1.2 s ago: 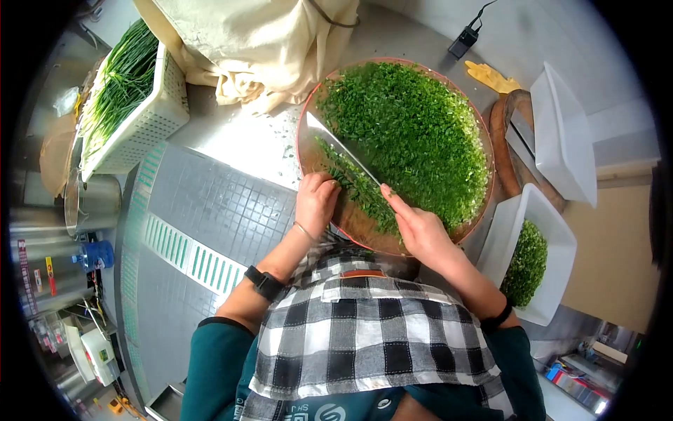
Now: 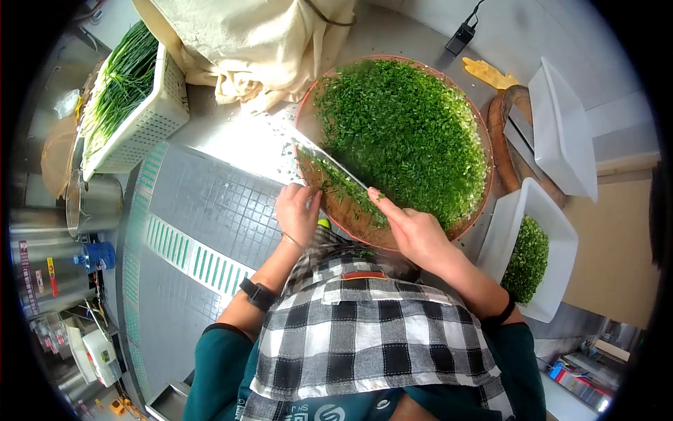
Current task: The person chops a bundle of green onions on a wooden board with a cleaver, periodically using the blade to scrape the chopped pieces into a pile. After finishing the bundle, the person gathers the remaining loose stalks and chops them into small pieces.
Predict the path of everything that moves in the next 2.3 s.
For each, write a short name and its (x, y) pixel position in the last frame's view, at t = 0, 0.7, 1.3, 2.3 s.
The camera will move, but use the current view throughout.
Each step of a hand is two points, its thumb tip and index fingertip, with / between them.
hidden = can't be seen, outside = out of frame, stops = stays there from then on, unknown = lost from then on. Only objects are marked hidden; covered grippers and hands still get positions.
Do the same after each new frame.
steel cleaver: (334, 162) (332, 155) (333, 173) (501, 118)
left hand: (318, 192)/(313, 191) (321, 189)/(317, 188) (317, 198)/(311, 195) (330, 152)/(325, 149)
right hand: (392, 217)/(373, 187) (392, 219)/(374, 187) (390, 225)/(367, 193) (501, 184)/(506, 171)

